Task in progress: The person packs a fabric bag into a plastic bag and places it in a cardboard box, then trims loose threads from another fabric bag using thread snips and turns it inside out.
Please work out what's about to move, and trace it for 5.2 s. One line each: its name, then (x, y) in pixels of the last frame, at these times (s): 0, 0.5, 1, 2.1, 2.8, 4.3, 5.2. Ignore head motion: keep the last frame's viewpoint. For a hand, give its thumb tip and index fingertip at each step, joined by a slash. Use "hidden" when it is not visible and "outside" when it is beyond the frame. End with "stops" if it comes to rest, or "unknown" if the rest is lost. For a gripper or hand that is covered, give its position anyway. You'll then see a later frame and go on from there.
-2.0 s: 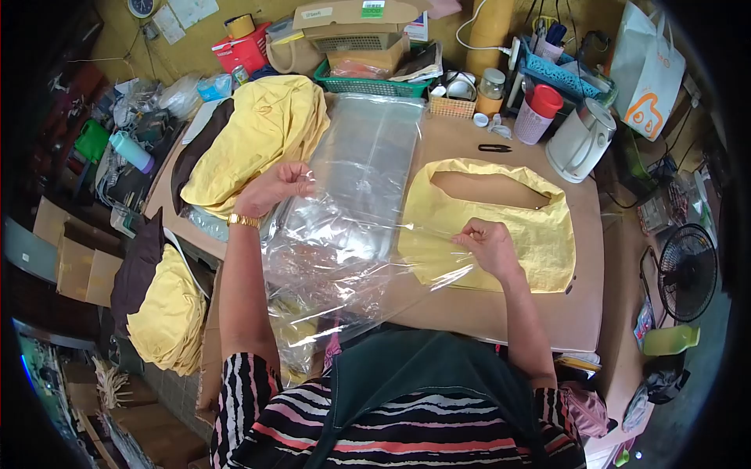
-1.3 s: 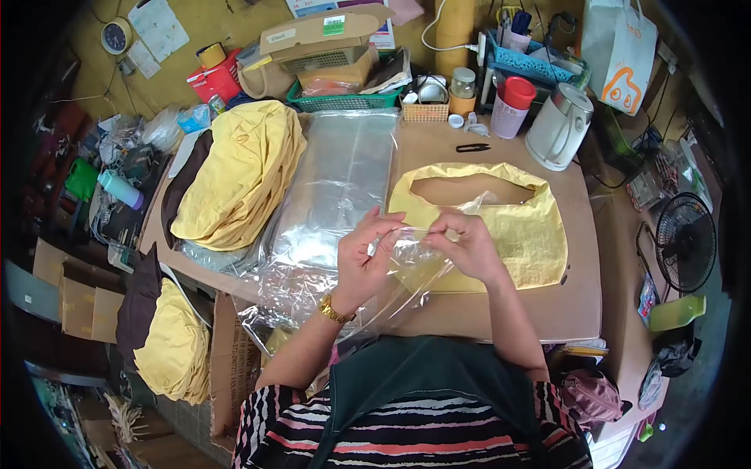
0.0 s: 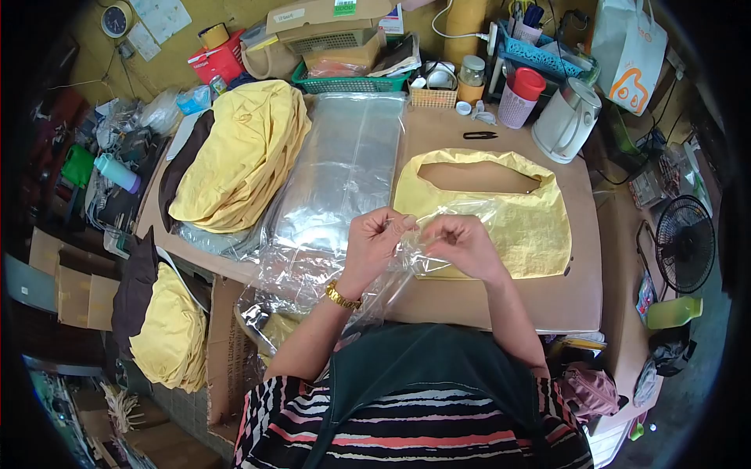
clear plastic bag: (364, 281) (349, 269) (331, 254) (355, 251) (380, 259) (432, 253) (376, 139)
yellow fabric bag: (493, 225) (493, 225) (493, 225) (493, 225) (493, 225) (493, 225) (475, 228)
left hand: (409, 219)/(409, 234) (410, 230)/(403, 247) (290, 107)/(304, 127) (333, 169)/(341, 176) (327, 173)/(339, 177) (367, 274)/(376, 264) (255, 221)/(302, 183)
right hand: (429, 230)/(433, 236) (460, 199)/(458, 210) (475, 220)/(476, 226) (487, 278)/(479, 273) (482, 300)/(484, 300) (575, 234)/(556, 231) (500, 243)/(516, 216)

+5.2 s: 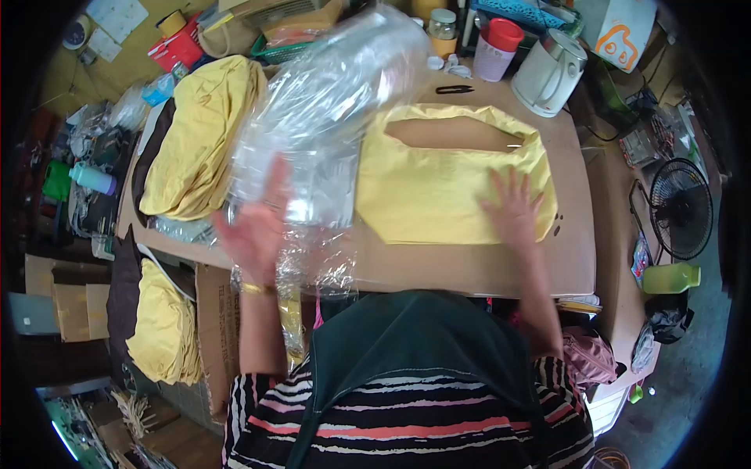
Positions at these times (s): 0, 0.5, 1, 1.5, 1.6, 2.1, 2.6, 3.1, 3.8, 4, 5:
clear plastic bag: (329, 100) (376, 124) (391, 113) (384, 152) (331, 153) (308, 136) (299, 119) (359, 116) (353, 206) (355, 216) (506, 214)
yellow fabric bag: (452, 188) (460, 186) (447, 194) (452, 199) (438, 185) (424, 159) (465, 178) (357, 140) (389, 187) (391, 203) (494, 193)
left hand: (209, 206)/(256, 157) (393, 208)/(380, 182) (436, 200)/(403, 171) (362, 209)/(326, 176) (282, 199)/(267, 186) (248, 198)/(243, 173) (239, 170)/(248, 135) (383, 181)/(443, 139) (415, 77)/(385, 56) (383, 125)/(370, 108) (435, 289)/(456, 243)
right hand: (482, 202)/(497, 172) (495, 224)/(514, 192) (519, 254)/(507, 235) (450, 166)/(444, 155) (439, 161)/(431, 153) (415, 142)/(410, 135) (487, 147)/(493, 142) (425, 123)/(422, 121) (394, 167)/(390, 156) (390, 185)/(389, 174) (466, 194)/(469, 164)

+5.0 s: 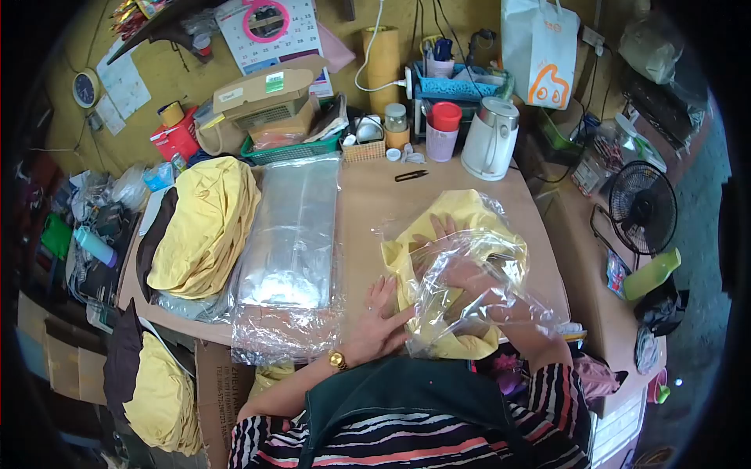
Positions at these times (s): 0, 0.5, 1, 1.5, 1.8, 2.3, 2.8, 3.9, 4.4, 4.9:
clear plastic bag: (460, 272) (466, 277) (466, 270) (464, 270) (473, 277) (484, 285) (456, 286) (376, 266) (369, 212) (374, 260)
yellow fabric bag: (452, 258) (461, 263) (468, 255) (466, 254) (468, 258) (482, 269) (430, 277) (344, 259) (314, 239) (311, 273)
left hand: (408, 345)/(416, 302) (421, 342)/(432, 304) (423, 318)/(425, 303) (417, 301)/(424, 300) (424, 331)/(430, 334) (434, 321)/(435, 314) (380, 298)/(381, 294) (286, 260)/(292, 260) (249, 273)/(259, 266) (281, 325)/(274, 317)
right hand: (426, 264)/(426, 238) (444, 244)/(461, 213) (417, 256)/(425, 227) (404, 233)/(422, 210) (405, 268)/(407, 229) (416, 259)/(425, 228) (440, 250)/(458, 221) (416, 317)/(403, 297) (491, 181)/(481, 189) (482, 279)/(483, 277)

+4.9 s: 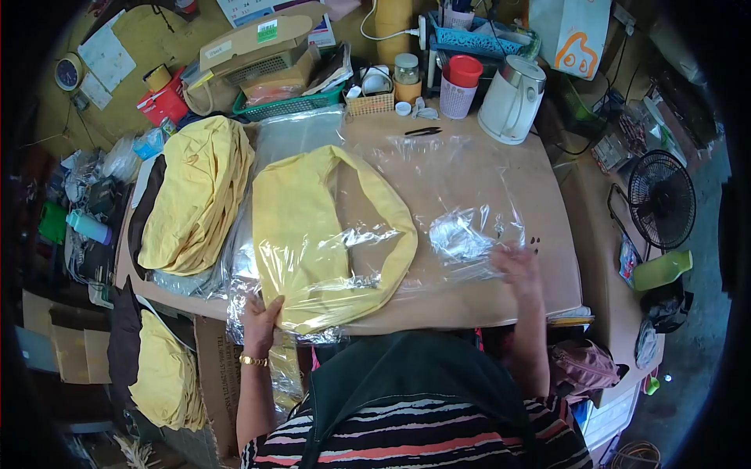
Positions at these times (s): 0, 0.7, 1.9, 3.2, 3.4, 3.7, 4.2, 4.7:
clear plastic bag: (381, 229) (386, 231) (377, 256) (377, 204) (353, 163) (321, 139) (363, 210) (385, 248)
yellow fabric bag: (311, 240) (313, 244) hidden (328, 228) (291, 184) (257, 145) (304, 226) (330, 244)
left hand: (279, 300)/(271, 291) (333, 246)/(311, 215) unknown
right hand: (499, 256)/(499, 252) (455, 209)/(457, 202) (511, 279)/(509, 278) (531, 99)/(529, 105) (521, 45)/(522, 47) (531, 48)/(531, 47) (563, 148)/(559, 137) (510, 243)/(517, 241)

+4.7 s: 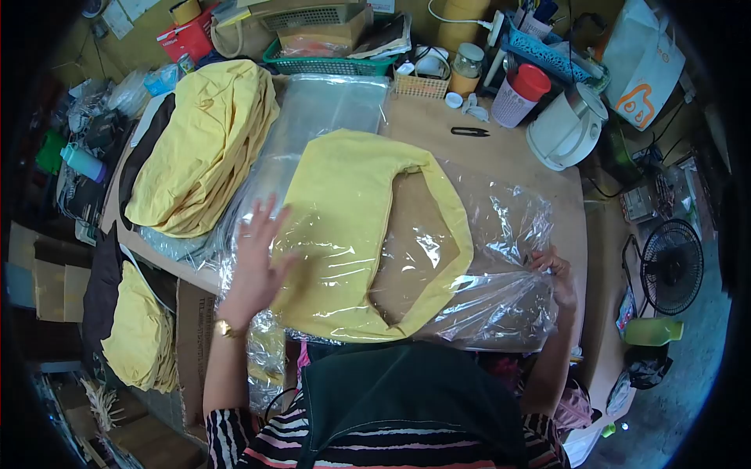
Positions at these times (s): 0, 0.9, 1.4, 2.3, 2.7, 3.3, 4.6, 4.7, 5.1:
clear plastic bag: (405, 246) (414, 243) (415, 240) (400, 195) (398, 272) (395, 282) (369, 306) (367, 307) (366, 290)
yellow fabric bag: (346, 234) (346, 234) (346, 234) (281, 204) (316, 278) stops
left hand: (286, 248)/(290, 218) (236, 173)/(242, 190) (183, 279)/(166, 260) (201, 186)/(213, 180) (432, 252)/(451, 202) (278, 177)/(259, 149) (498, 246)/(517, 170) (505, 249)/(519, 171) (468, 262)/(484, 257)
right hand: (535, 274)/(541, 273) (542, 276)/(535, 266) (569, 236)/(563, 220) (600, 126)/(593, 119) (497, 244)/(490, 237) (558, 263)/(560, 256) (495, 226)/(500, 223) (482, 227)/(487, 225) (503, 235)/(513, 222)

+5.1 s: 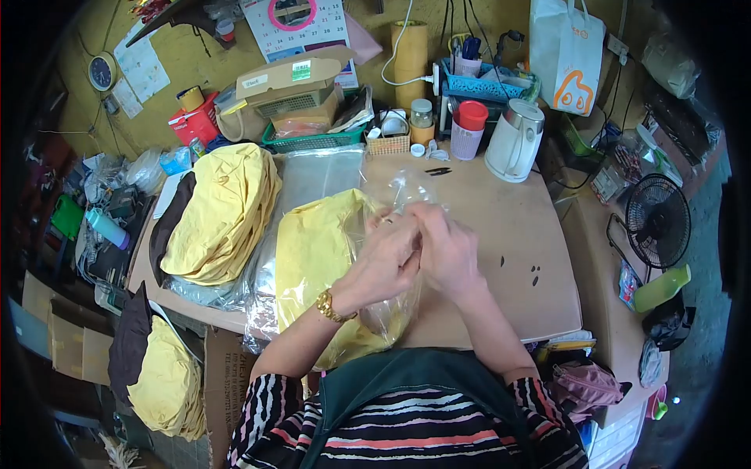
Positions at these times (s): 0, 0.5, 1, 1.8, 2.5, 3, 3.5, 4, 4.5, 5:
clear plastic bag: (347, 272) (349, 274) (347, 275) (350, 273) (341, 270) (343, 270) (343, 268) (344, 270) (346, 270) (390, 195)
yellow fabric bag: (317, 267) (317, 267) (317, 267) (317, 267) (317, 267) (317, 267) (317, 267) (317, 267) (317, 267) (390, 241)
left hand: (416, 247)/(422, 238) (412, 242)/(419, 232) (416, 237)/(417, 235) (395, 252)/(387, 250) (421, 258)/(415, 242) (412, 250)/(412, 242) (417, 258)/(418, 249) (418, 264)/(419, 247) (424, 256)/(425, 252) (386, 57)/(389, 55)
right hand: (429, 219)/(429, 207) (421, 217)/(404, 211) (417, 218)/(417, 201) (447, 214)/(456, 191) (421, 239)/(423, 239) (438, 258)/(439, 252) (429, 247)/(427, 241) (433, 255)/(432, 254) (438, 243)/(434, 247) (440, 238)/(431, 229)

